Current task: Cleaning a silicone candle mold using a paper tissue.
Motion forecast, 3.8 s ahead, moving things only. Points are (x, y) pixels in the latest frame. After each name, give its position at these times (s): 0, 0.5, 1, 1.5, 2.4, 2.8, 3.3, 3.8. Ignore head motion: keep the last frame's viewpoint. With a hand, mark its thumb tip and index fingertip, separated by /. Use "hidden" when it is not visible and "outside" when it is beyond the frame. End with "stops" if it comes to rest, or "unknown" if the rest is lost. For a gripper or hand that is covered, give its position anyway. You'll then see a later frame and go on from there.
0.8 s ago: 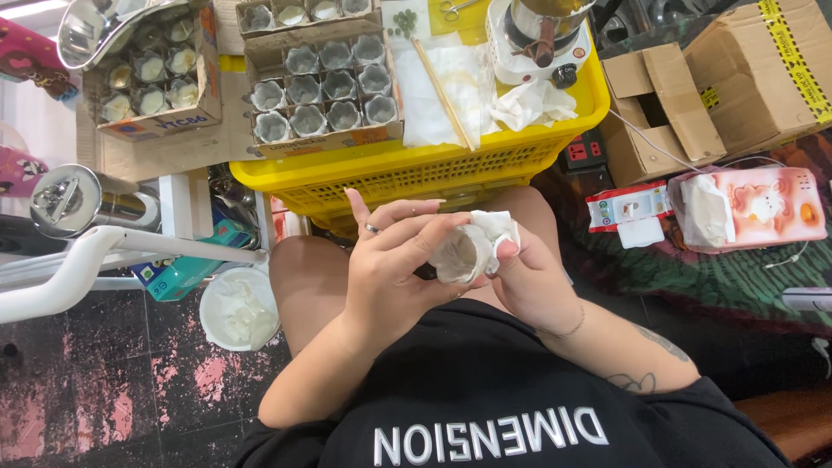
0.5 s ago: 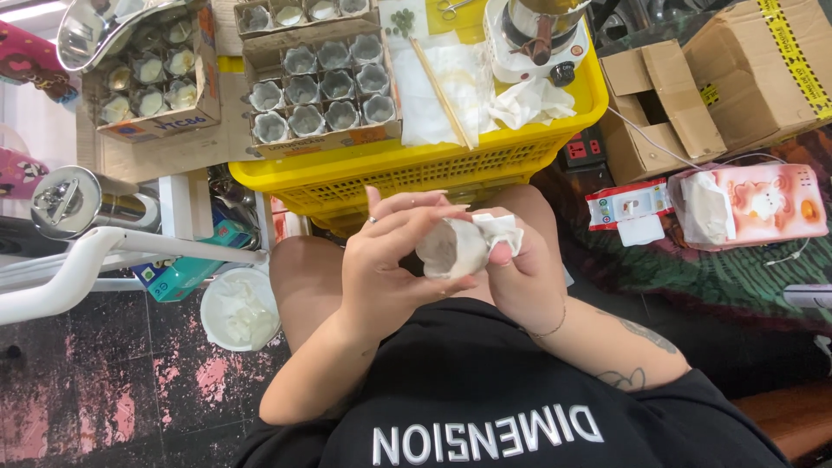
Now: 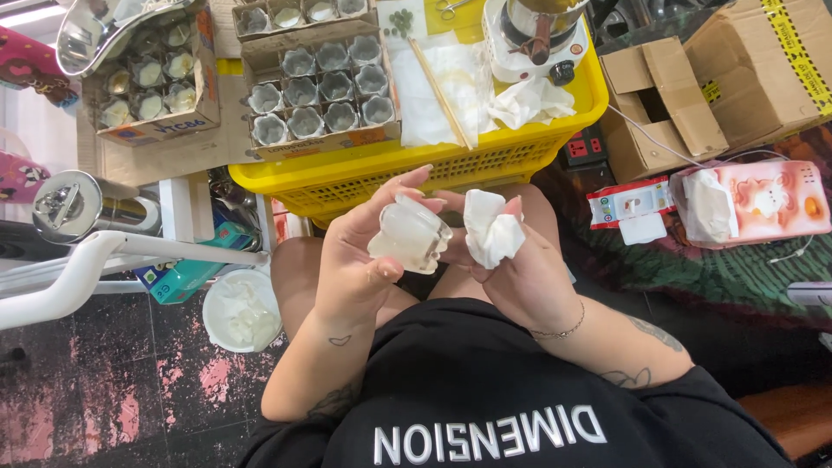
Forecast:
translucent flower-shaped candle mold: (411, 234) (446, 257) (458, 272) (424, 215) (450, 215) (405, 184) (250, 56) (274, 61)
crumpled white paper tissue: (491, 229) (493, 234) (490, 224) (474, 224) (497, 220) (478, 200) (506, 189) (517, 175)
left hand: (392, 270)/(417, 193) (469, 282)/(450, 218) (481, 293)/(460, 232) (438, 246)/(416, 180) (465, 249)/(458, 198) (421, 208)/(402, 158) (275, 72)/(241, 40) (298, 73)/(256, 57)
right hand: (513, 196)/(440, 196) (515, 202)/(449, 200) (487, 220)/(455, 229) (491, 190)/(430, 189) (478, 230)/(448, 208) (495, 176)/(453, 203) (516, 170)/(484, 184) (532, 158)/(495, 163)

